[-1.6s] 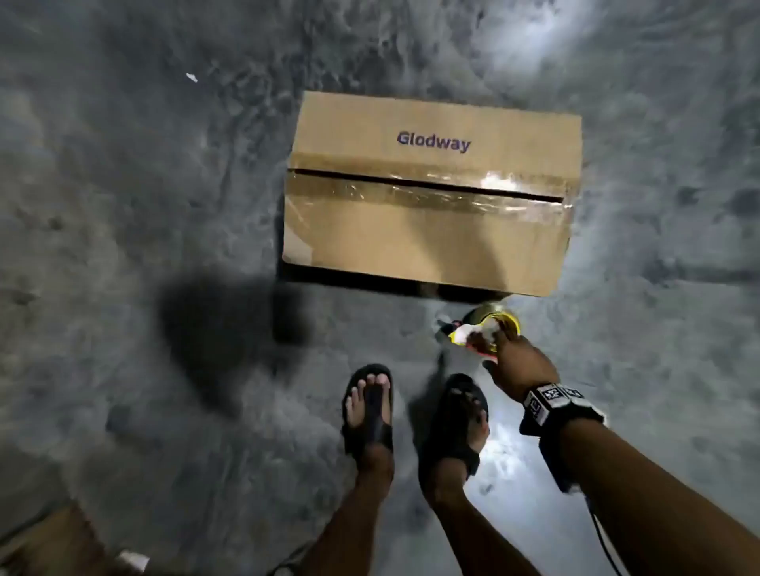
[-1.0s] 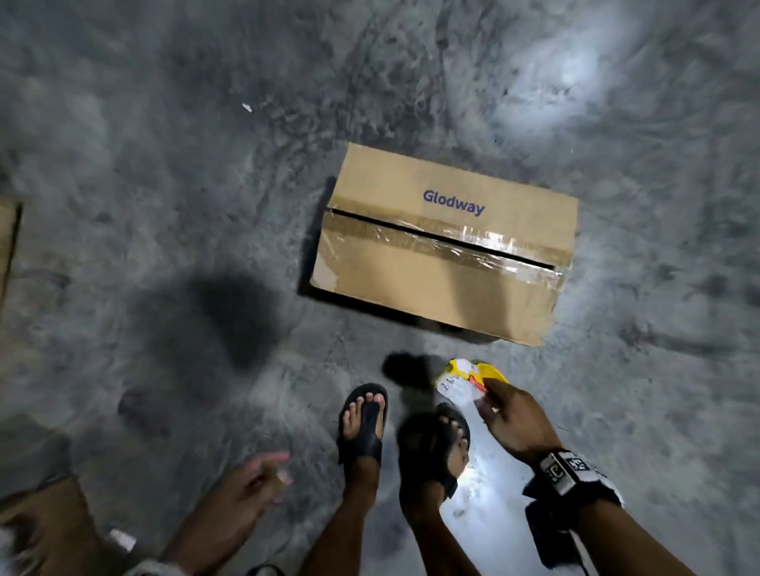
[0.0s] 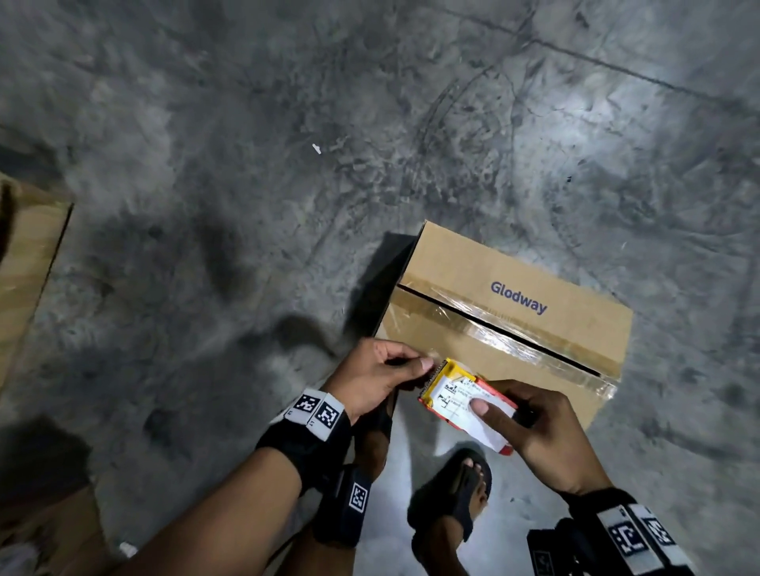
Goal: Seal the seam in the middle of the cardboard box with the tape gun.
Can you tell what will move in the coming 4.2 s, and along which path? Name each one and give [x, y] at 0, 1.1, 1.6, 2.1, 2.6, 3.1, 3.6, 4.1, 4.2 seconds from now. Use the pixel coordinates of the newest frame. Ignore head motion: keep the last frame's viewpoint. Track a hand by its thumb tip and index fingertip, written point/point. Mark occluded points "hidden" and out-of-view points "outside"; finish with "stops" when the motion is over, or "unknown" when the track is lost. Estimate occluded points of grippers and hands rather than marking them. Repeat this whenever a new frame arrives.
red and yellow tape gun with white label: [471, 406] [488, 313] [473, 314] [469, 313] [469, 315] [469, 312] [467, 316] [470, 321] [486, 326]
left hand: [427, 363]/[430, 361] [370, 263]/[371, 268] [372, 270]/[373, 271] [372, 275]/[374, 275] [388, 284]/[388, 281] [388, 264]/[393, 280] [419, 308]/[417, 272] [442, 344]/[422, 282] [441, 346]/[422, 282]
right hand: [479, 401]/[472, 397] [487, 299]/[507, 325] [472, 305]/[492, 328] [467, 305]/[483, 326] [466, 307]/[488, 327] [468, 303]/[488, 325] [459, 306]/[484, 322] [464, 307]/[484, 319] [478, 313]/[498, 326]

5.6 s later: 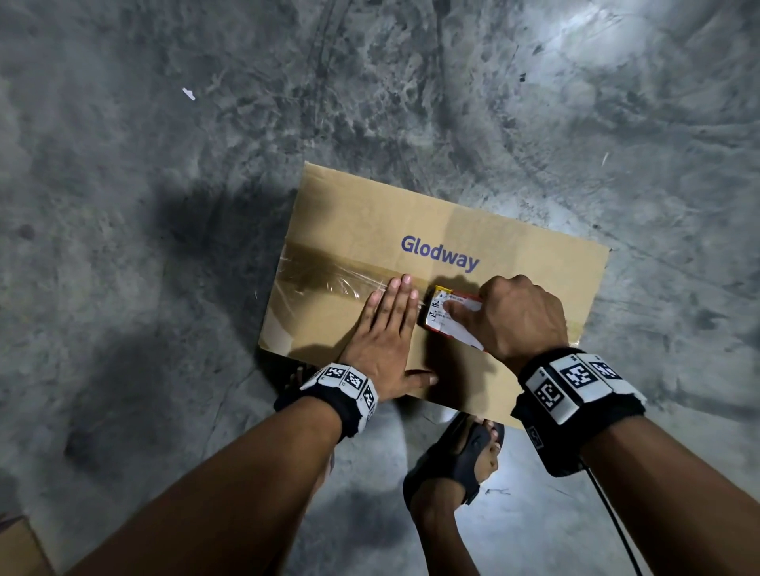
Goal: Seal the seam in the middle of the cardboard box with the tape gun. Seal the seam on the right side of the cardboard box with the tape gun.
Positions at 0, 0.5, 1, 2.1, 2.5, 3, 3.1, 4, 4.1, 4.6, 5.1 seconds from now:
red and yellow tape gun with white label: [458, 318] [540, 342] [531, 339] [640, 364] [590, 346] [605, 369] [616, 378] [598, 448] [587, 453] [594, 418] [576, 445]
left hand: [437, 372]/[408, 290] [437, 375]/[408, 289] [484, 379]/[467, 297] [508, 401]/[476, 305] [510, 399]/[479, 304] [569, 402]/[575, 327] [597, 412]/[599, 359] [619, 380]/[595, 397] [592, 379]/[578, 388] [579, 346]/[579, 348] [617, 226]/[608, 226]
right hand: [453, 300]/[488, 306] [530, 328]/[567, 344] [521, 323]/[558, 333] [642, 353]/[669, 362] [597, 330]/[614, 333] [621, 361]/[632, 365] [629, 369]/[646, 376] [608, 435]/[602, 468] [597, 441]/[586, 472] [612, 408]/[586, 423] [590, 436]/[566, 457]

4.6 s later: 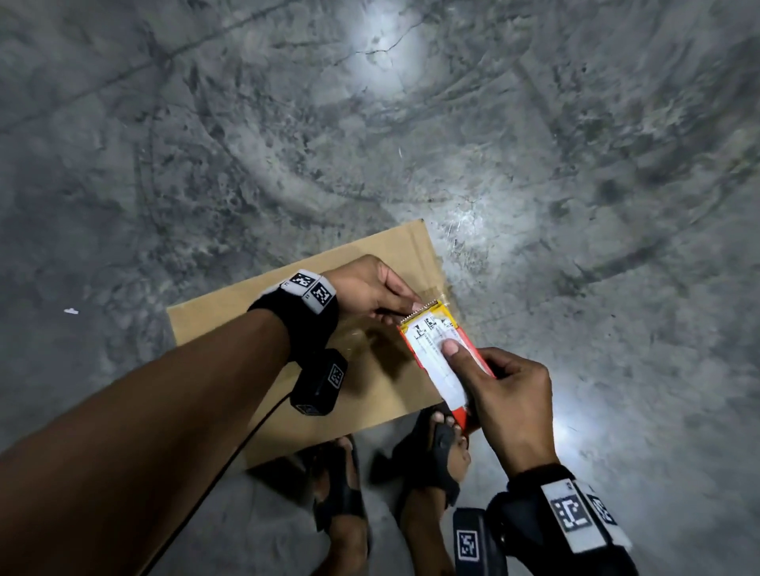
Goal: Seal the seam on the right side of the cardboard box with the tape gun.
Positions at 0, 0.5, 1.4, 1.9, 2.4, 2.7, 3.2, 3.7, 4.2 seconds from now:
red and yellow tape gun with white label: [446, 359] [474, 382] [463, 359] [463, 358] [464, 359] [462, 360] [474, 406] [485, 441] [483, 450]
left hand: [419, 309]/[423, 310] [398, 205]/[396, 208] [406, 199]/[404, 203] [414, 214]/[407, 213] [432, 208]/[409, 242] [450, 271]/[437, 231] [447, 279]/[426, 236] [448, 283]/[426, 235] [455, 302]/[427, 236]
right hand: [449, 343]/[448, 365] [475, 369]/[477, 397] [461, 343]/[468, 380] [462, 341]/[471, 379] [468, 341]/[472, 375] [468, 340]/[472, 377] [481, 385]/[493, 427] [490, 426]/[492, 456] [488, 433]/[494, 466]

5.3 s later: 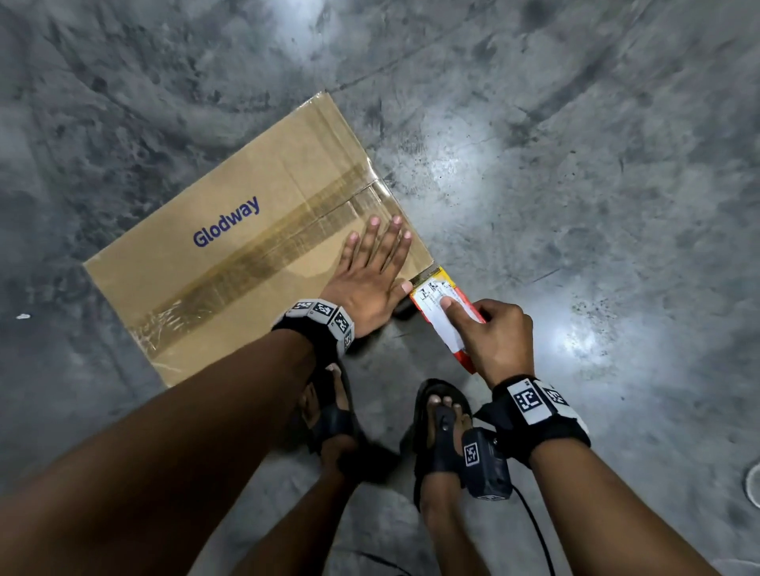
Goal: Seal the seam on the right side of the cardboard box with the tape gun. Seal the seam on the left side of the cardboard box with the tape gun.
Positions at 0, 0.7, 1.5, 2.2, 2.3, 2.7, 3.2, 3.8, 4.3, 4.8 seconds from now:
red and yellow tape gun with white label: [449, 317] [454, 334] [459, 354] [116, 495] [87, 501] [56, 471] [72, 417] [85, 372] [113, 354] [110, 345]
left hand: [409, 282]/[407, 235] [419, 271]/[404, 228] [394, 298]/[372, 281] [104, 390]/[141, 414] [81, 403]/[107, 437] [75, 430]/[92, 421] [97, 380]/[115, 375] [59, 286]/[63, 289] [91, 231]/[99, 243] [100, 226]/[105, 237]
right hand: [447, 295]/[467, 332] [455, 309]/[481, 320] [456, 326]/[482, 373] [119, 476]/[143, 521] [86, 485]/[116, 526] [35, 464]/[81, 479] [65, 406]/[87, 429] [78, 359]/[104, 388] [102, 339]/[125, 374] [90, 325]/[133, 361]

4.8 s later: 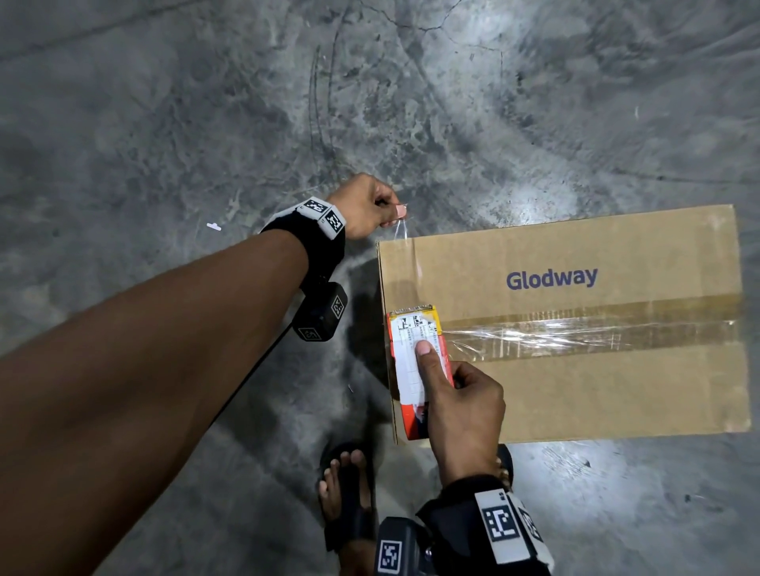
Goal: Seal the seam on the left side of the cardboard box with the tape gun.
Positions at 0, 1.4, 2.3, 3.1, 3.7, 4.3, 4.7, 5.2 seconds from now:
red and yellow tape gun with white label: [418, 365] [420, 364] [420, 445] [419, 480] [413, 478] [419, 474] [418, 486] [433, 564]
left hand: [404, 211]/[395, 221] [417, 222]/[388, 261] [415, 277]/[405, 241] [409, 287]/[405, 245] [409, 289]/[405, 246] [420, 381]/[419, 325] [420, 387]/[420, 331] [429, 431]/[418, 332]
right hand: [421, 341]/[423, 388] [428, 340]/[429, 391] [429, 417]/[436, 481] [420, 452]/[419, 495] [424, 456]/[422, 498] [431, 445]/[433, 492] [427, 465]/[430, 510] [437, 540]/outside

